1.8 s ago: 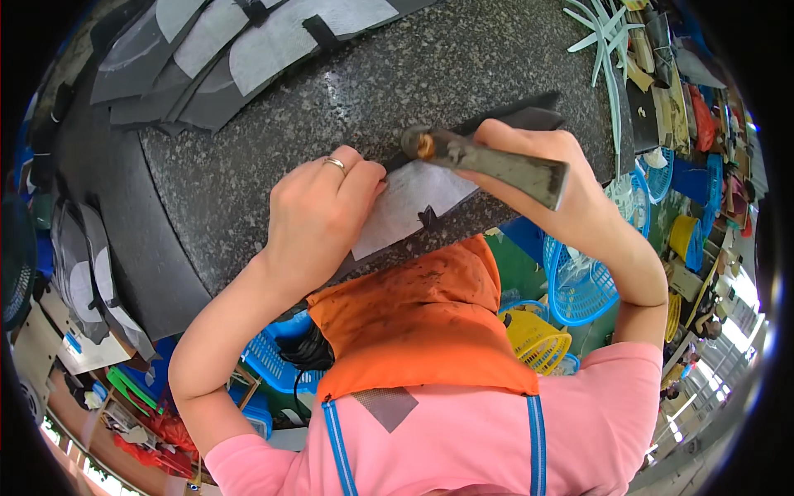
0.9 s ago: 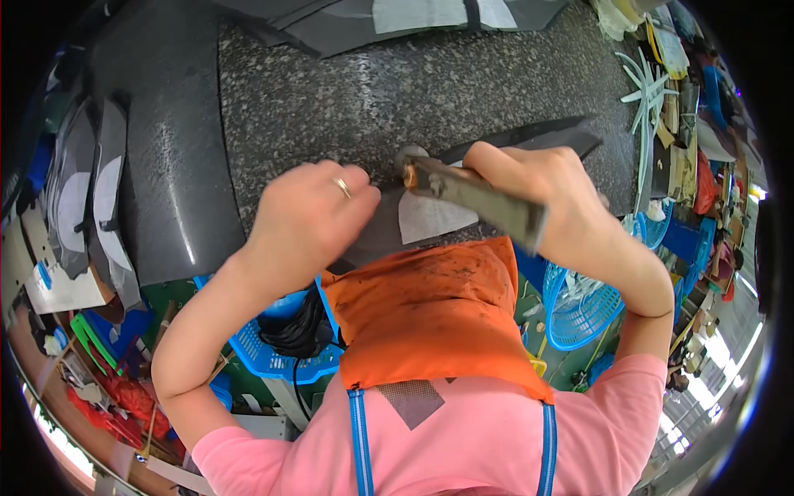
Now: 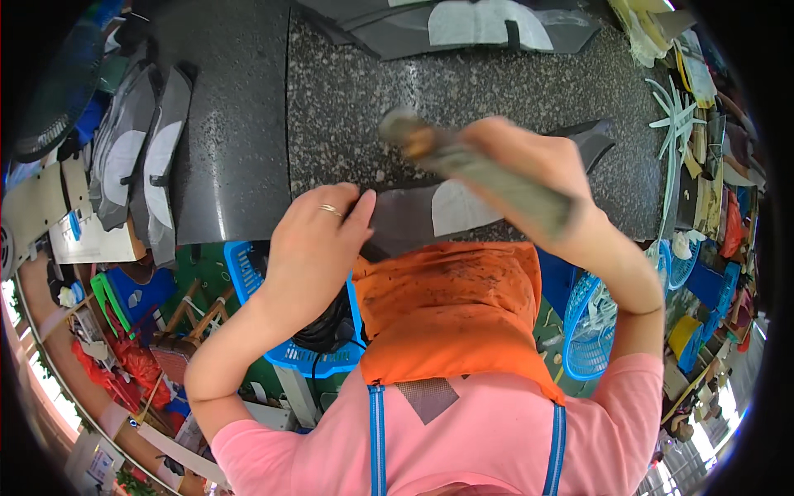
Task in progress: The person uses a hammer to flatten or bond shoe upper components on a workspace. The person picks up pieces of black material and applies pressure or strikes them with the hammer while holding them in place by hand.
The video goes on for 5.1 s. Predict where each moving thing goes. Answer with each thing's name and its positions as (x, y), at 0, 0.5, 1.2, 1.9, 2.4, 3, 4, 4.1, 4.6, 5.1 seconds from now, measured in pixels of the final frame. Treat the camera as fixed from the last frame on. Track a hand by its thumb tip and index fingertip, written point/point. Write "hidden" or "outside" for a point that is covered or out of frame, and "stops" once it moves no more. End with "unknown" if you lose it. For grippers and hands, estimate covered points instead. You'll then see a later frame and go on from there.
hammer with wooden handle: (478, 171) (668, 185) (567, 172) (575, 189) (539, 204) (581, 179) (569, 183) (544, 206) (514, 204) (486, 206)
black shoe upper with white patch: (469, 205) outside outside stops
black shoe upper with white patch: (161, 167) (161, 167) (400, 242) (416, 196) (465, 220) (501, 199) (515, 193) (512, 198) (485, 209) (475, 217)
left hand: (363, 233)/(370, 194) outside (422, 202)/(415, 193) (497, 186)/(508, 180) (463, 195)/(473, 184) (499, 169)/(496, 154) (475, 173)/(491, 163) (472, 176)/(484, 167) (430, 192)/(438, 184) (385, 209)/(397, 198)
right hand: (462, 170)/(482, 143) (640, 160)/(642, 147) (551, 179)/(571, 154) (574, 207)/(587, 197) (546, 211)/(566, 197) (577, 187)/(588, 181) (561, 194)/(574, 183) (548, 198)/(565, 188) (518, 210)/(539, 192) (494, 213)/(479, 190)

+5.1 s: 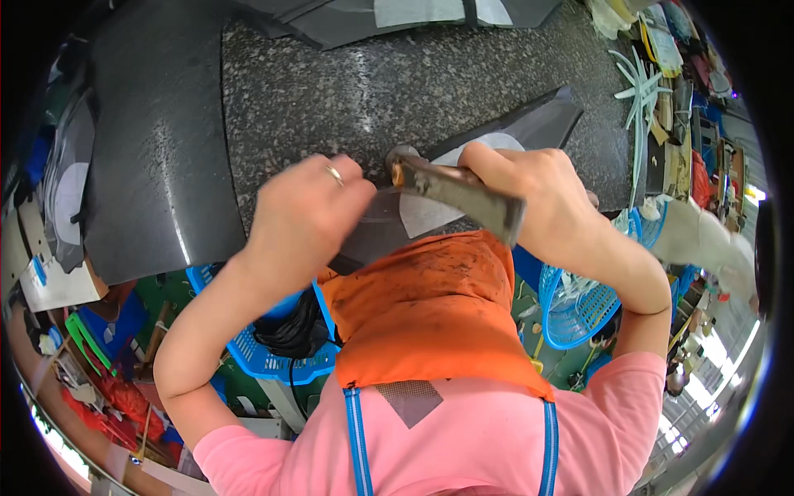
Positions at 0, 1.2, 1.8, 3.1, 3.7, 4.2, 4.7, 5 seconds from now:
hammer with wooden handle: (457, 191) (643, 138) (619, 127) (498, 208) (567, 156) (535, 167) (585, 142) (581, 150)
black shoe upper with white patch: (447, 205) (508, 124) outside stops
black shoe upper with white patch: (72, 198) (72, 198) (73, 197) (349, 236) (407, 171) (459, 196) (487, 172) (501, 178)
stack of black shoe uppers: (65, 192) (65, 192) (64, 176) (139, 157) stops
left hand: (347, 204)/(358, 191) (475, 171)/(508, 96) (95, 162)/(72, 161) (426, 210)/(431, 174) (459, 163)/(478, 143) (444, 169)/(453, 160) (479, 138)/(465, 130) (465, 157)/(488, 146)
right hand: (465, 198)/(447, 175) (589, 113)/(601, 101) (581, 112)/(580, 105) (476, 193)/(491, 167) (561, 174)/(574, 163) (531, 174)/(546, 157) (566, 164)/(580, 148) (565, 166)/(578, 155)

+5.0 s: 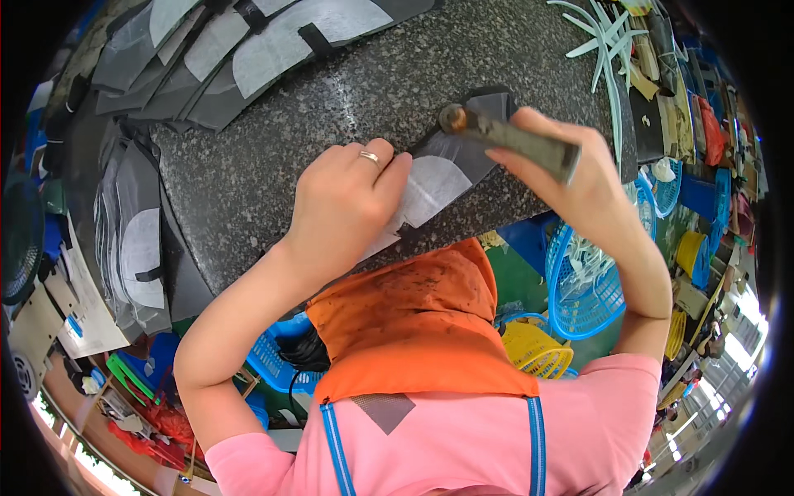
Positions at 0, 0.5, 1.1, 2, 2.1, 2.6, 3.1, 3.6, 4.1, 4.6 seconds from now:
hammer with wooden handle: (509, 140) (503, 149) (455, 153) (368, 225) (353, 254) (319, 249) (542, 99) (554, 118) stops
black shoe upper with white patch: (416, 198) (435, 175) (393, 199) (356, 226) (351, 211) (349, 211) (366, 200) (360, 198) stops
left hand: (384, 180)/(404, 163) (386, 167)/(388, 160) (341, 192)/(351, 175) (288, 239)/(289, 230) (285, 246)/(285, 234) (283, 260)/(274, 251) (339, 265)/(298, 227) (392, 213)/(385, 183) stops
right hand: (506, 159)/(520, 142) (498, 154)/(504, 141) (441, 175)/(463, 160) (364, 220)/(395, 198) (353, 230)/(379, 208) (325, 244)/(350, 215) (535, 109)/(537, 69) (412, 153)/(405, 134) (425, 110)/(427, 103) (388, 145)/(392, 137)

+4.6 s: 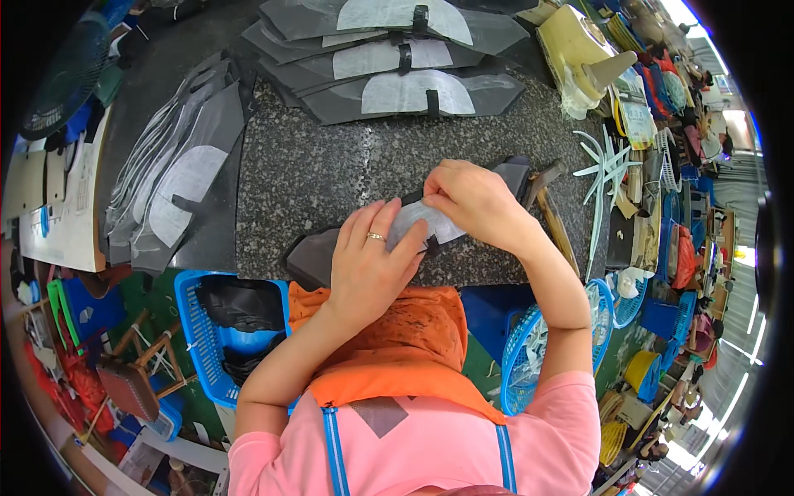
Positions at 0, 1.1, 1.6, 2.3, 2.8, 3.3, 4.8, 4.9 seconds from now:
hammer with wooden handle: (550, 213) (550, 213) (543, 197) (503, 263) (476, 247) (463, 255) (488, 240) (483, 234)
black shoe upper with white patch: (419, 223) outside outside outside outside hidden hidden hidden
black shoe upper with white patch: (186, 188) (211, 173) (222, 271) (377, 268) (389, 260) (405, 271) (440, 239) (429, 240)
left hand: (411, 253)/(421, 225) (215, 169)/(198, 142) (213, 263)/(211, 238) (430, 229)/(433, 220) (414, 242)/(425, 229) (393, 255)/(402, 245) (407, 224)/(417, 213) (400, 224)/(409, 214)
right hand: (432, 200)/(437, 195) (451, 320)/(447, 310) (547, 217)/(557, 194) (508, 271)/(509, 246) (481, 252)/(497, 241) (467, 256)/(478, 244) (478, 237)/(489, 227) (473, 237)/(485, 227)

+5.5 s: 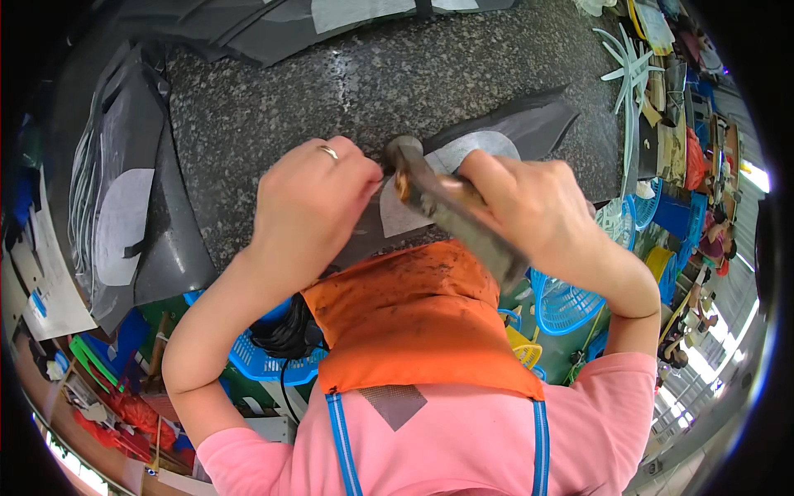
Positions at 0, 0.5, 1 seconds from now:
hammer with wooden handle: (457, 213) (427, 212) (397, 211)
black shoe upper with white patch: (434, 186) (417, 192) (415, 185)
left hand: (362, 188)/(368, 181) (321, 224)/(323, 206) (307, 229)/(303, 224)
right hand: (460, 196)/(480, 180) (419, 214)/(447, 190) (403, 222)/(425, 197)

